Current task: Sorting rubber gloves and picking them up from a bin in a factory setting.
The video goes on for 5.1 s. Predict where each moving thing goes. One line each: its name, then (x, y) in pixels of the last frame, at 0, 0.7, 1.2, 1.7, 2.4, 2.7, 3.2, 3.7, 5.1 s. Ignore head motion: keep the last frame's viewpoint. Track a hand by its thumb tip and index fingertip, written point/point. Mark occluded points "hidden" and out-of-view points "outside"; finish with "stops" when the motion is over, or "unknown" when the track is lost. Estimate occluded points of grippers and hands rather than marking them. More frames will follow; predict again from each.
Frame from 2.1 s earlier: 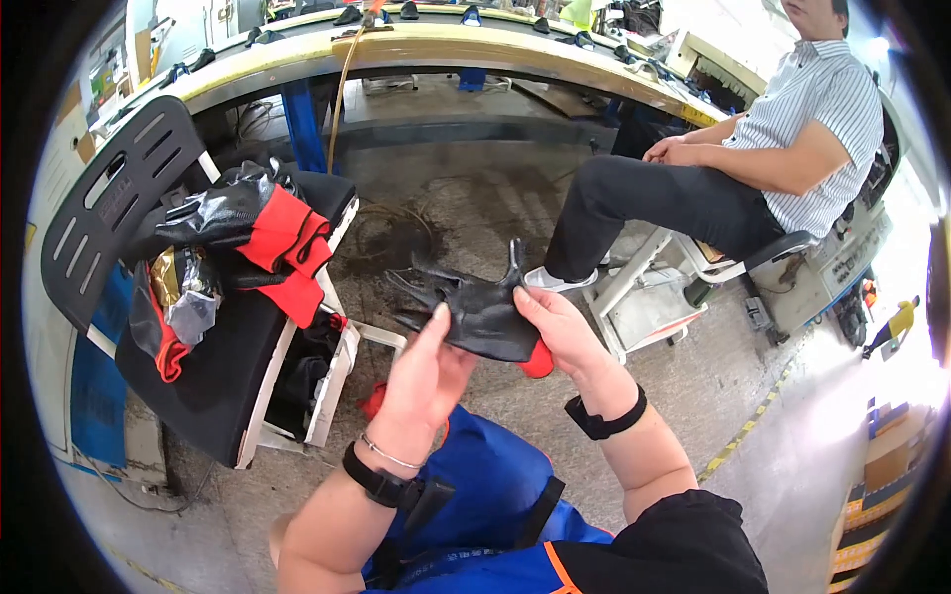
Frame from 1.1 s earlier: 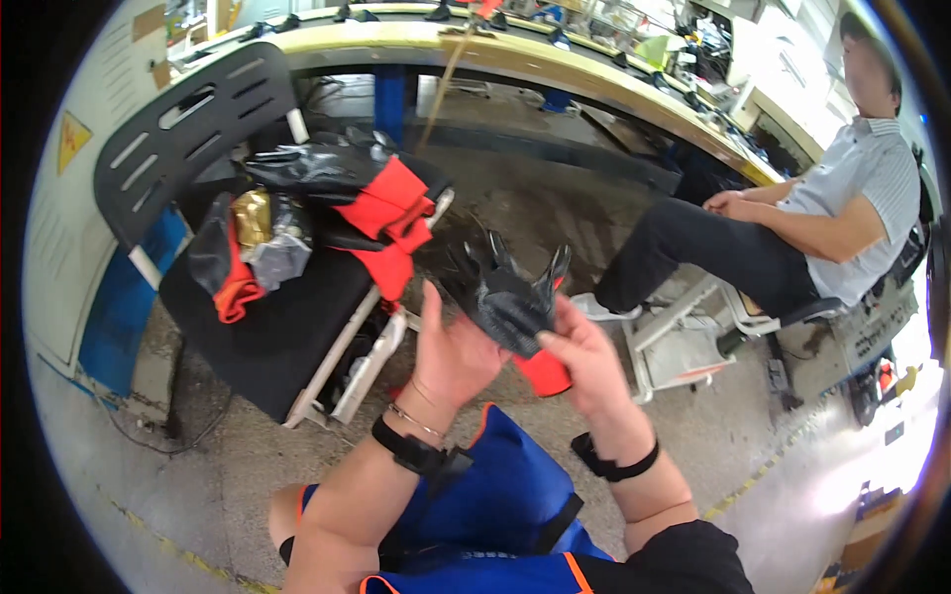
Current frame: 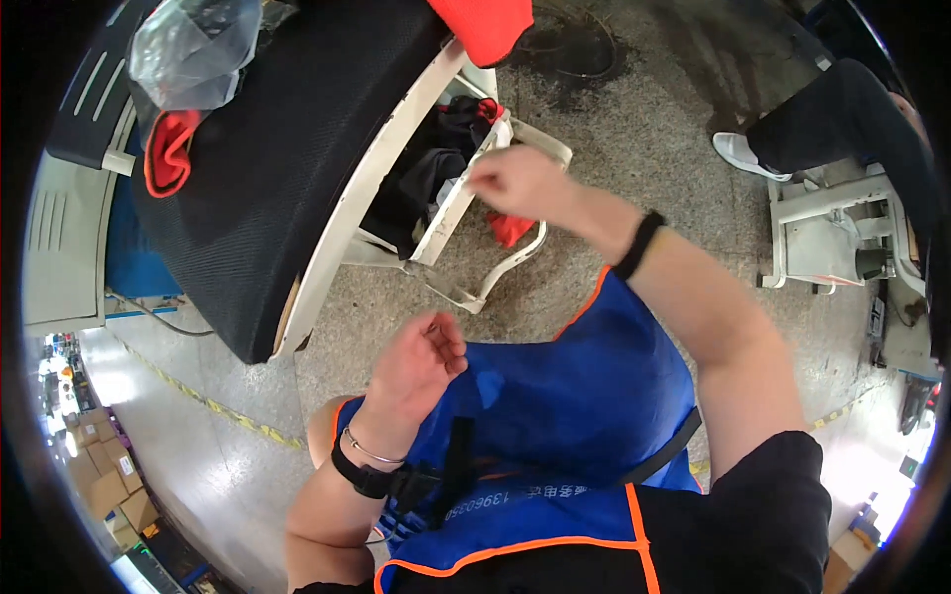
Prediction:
black cloth: (423, 186) (435, 145) (433, 145) (450, 113) (446, 113) (445, 113) (457, 109) (467, 112) (393, 185)
left hand: (430, 314)/(447, 320) (398, 341)/(418, 354) (401, 346)/(421, 360) (398, 363)/(419, 371) (394, 362)/(415, 370) (397, 363)/(418, 370) (377, 355)/(395, 361) (385, 348)/(406, 355) (399, 352)/(415, 355)
right hand: (480, 177)/(477, 174) (457, 123)/(454, 121) (434, 140)/(429, 140) (464, 136)/(432, 125) (449, 134)/(429, 129) (434, 156)/(430, 159) (435, 124)/(423, 117) (428, 148)/(421, 148) (394, 242)/(389, 238)

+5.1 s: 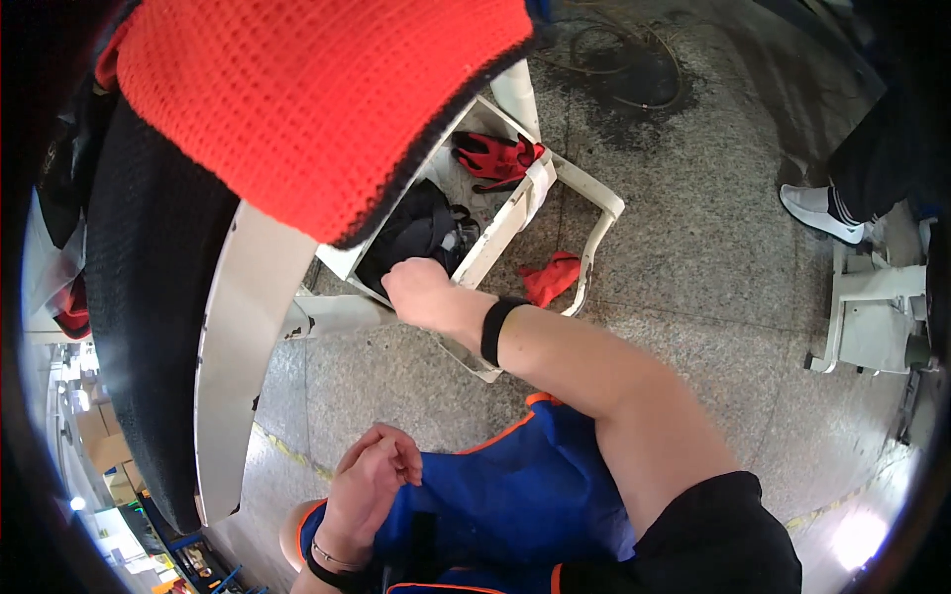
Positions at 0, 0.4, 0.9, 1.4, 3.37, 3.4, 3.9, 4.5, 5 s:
stack of black and red rubber gloves: (319, 97) (319, 97) (319, 97) (319, 97) outside outside (354, 27) stops
black cloth: (409, 235) (427, 244) (422, 256) stops
small red glove: (550, 278) (550, 278) (550, 278) (550, 278) (550, 278) (550, 278) (550, 278) (523, 266) (493, 164)
left hand: (389, 440)/(406, 445) (389, 436)/(407, 442) (389, 436)/(409, 444) (386, 447)/(405, 452) (468, 443)/(493, 456) (462, 441)/(487, 455) (432, 421)/(450, 436) (408, 426)/(420, 436) (431, 425)/(443, 432)
right hand: (410, 294)/(406, 287) (401, 303)/(392, 278) (491, 151)/(484, 139) (486, 144)/(483, 136) unknown

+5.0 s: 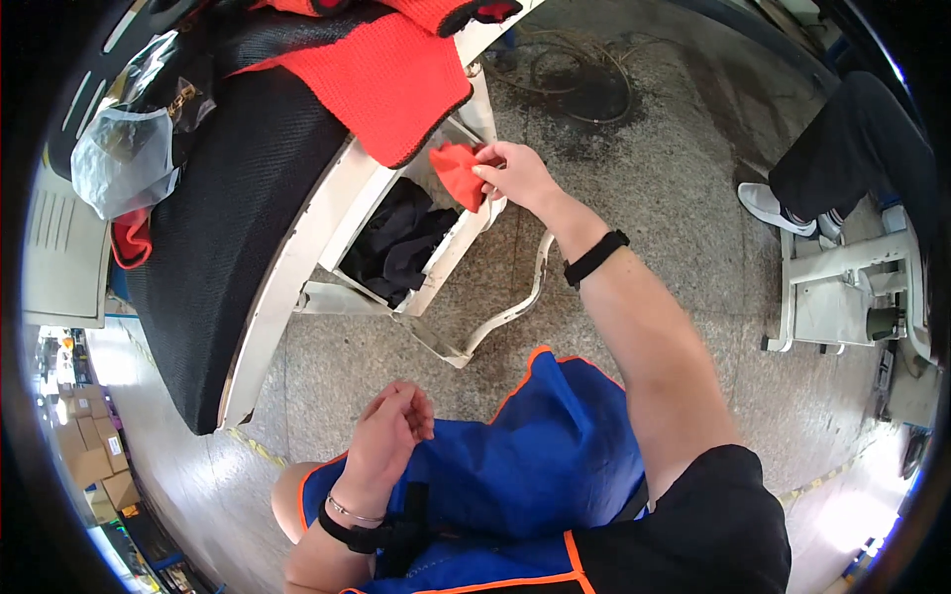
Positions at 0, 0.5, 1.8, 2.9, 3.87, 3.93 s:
left hand: (408, 391)/(419, 398) (400, 398)/(412, 407) (389, 407)/(402, 417) (393, 416)/(405, 421) (414, 406)/(426, 412) (415, 406)/(426, 411)
right hand: (476, 169)/(479, 163) (499, 202)/(501, 199) (405, 183)/(404, 183) (429, 159)/(439, 152) (484, 271)/(463, 224) (493, 279)/(470, 233)

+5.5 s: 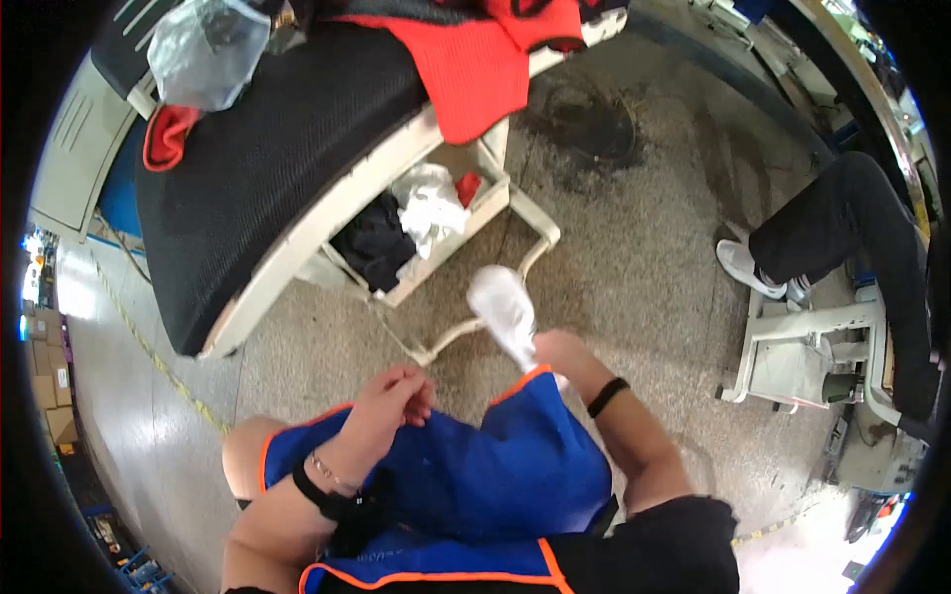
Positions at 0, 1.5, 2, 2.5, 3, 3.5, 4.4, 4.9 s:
black cloth: (374, 242) (374, 242) (374, 242) (374, 242) (374, 242) (382, 265) (388, 230) (396, 188)
white fabric gloves: (505, 312) (518, 335) (721, 266) (840, 443) (489, 305) (231, 408) (277, 390) (252, 363)
white metal drawer: (416, 220) (416, 220) (416, 220) (416, 220) (416, 220) (416, 220) (438, 245) (409, 224)
left hand: (420, 365)/(427, 377) (446, 370)/(450, 376) (444, 383)/(446, 385) (432, 363)/(433, 368) (433, 360)/(453, 373) (207, 390)/(218, 377) (208, 355)/(226, 343) (220, 344)/(234, 328)
right hand: (529, 361)/(531, 342) (682, 307)/(667, 271) (686, 356)/(678, 341) (832, 341)/(826, 350) (485, 364)/(483, 336) (375, 278)/(367, 260) (453, 263)/(449, 245) (434, 179)/(428, 171)

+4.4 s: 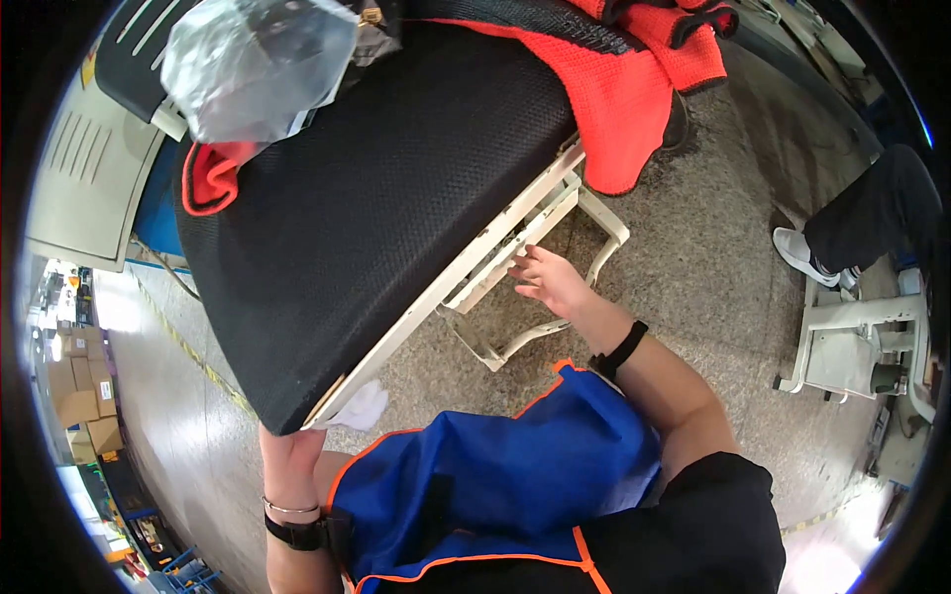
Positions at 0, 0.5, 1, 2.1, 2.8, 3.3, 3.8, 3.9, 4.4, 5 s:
stack of black and red rubber gloves: (624, 59) (624, 59) (624, 59) (624, 59) (624, 59) (624, 59) (519, 16) (439, 32) (228, 511) hidden
gold plastic wrapper bunched with a red and black glove: (260, 82) (260, 82) (260, 82) (260, 82) (262, 89) hidden outside outside (846, 415) hidden
black cloth: (479, 246) (505, 211) (505, 211) hidden hidden hidden hidden hidden hidden hidden
white fabric gloves: (354, 407) (325, 381) (297, 438) (349, 383) (375, 329) (83, 314) (324, 78) (312, 81) hidden hidden
white metal drawer: (508, 249) (485, 232) (435, 208) (493, 230) hidden hidden hidden hidden hidden hidden
left hand: (278, 376)/(295, 362) (290, 365)/(304, 346) (261, 422)/(268, 398) (322, 363)/(329, 341) (375, 310)/(376, 308) (84, 380)/(116, 229) (300, 47)/(375, 51) outside/(441, 16) outside/(204, 579) unknown
right hand: (527, 268)/(520, 249) (509, 186)/(501, 178) (308, 163)/(310, 143) (520, 280)/(524, 278) (286, 140)/(289, 96) unknown

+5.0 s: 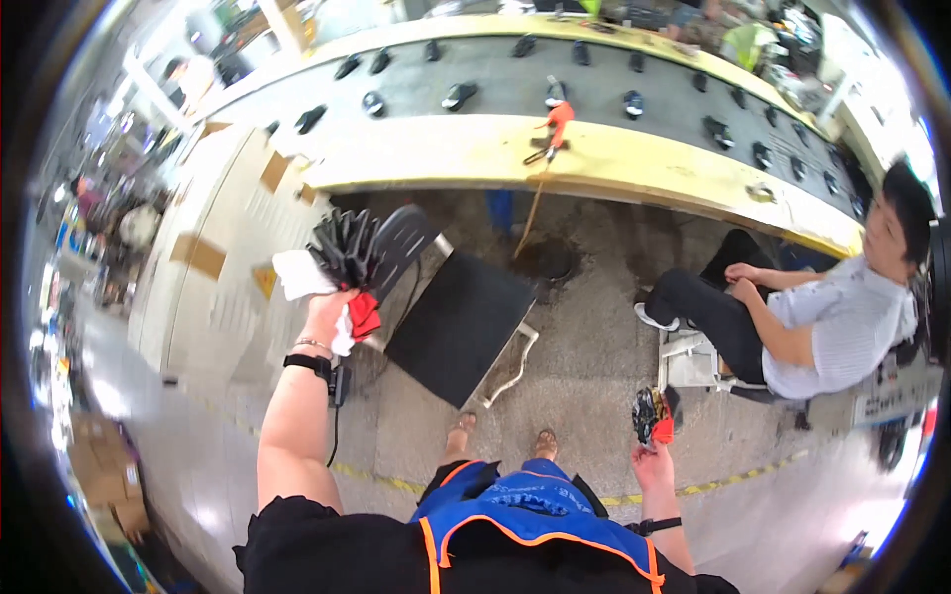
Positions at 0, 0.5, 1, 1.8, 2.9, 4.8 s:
stack of black and red rubber gloves: (351, 270) (351, 282) (331, 336) (372, 340) (691, 288) (746, 445)
gold plastic wrapper bunched with a red and black glove: (654, 416) (620, 470) (667, 508) (660, 516) (540, 582) (536, 590)
white fabric gloves: (309, 282) (319, 269) (298, 325) (329, 353) (647, 312) (710, 434)
left hand: (356, 293)/(351, 286) (342, 298)/(338, 296) (329, 352)/(323, 346) (381, 360)/(375, 355) (678, 289)/(684, 295) (735, 440)/(730, 445)
right hand: (657, 438)/(652, 437) (613, 494)/(612, 493) (652, 530)/(649, 528) (648, 525)/(645, 529) (534, 588)/(530, 584) (545, 591)/(542, 589)

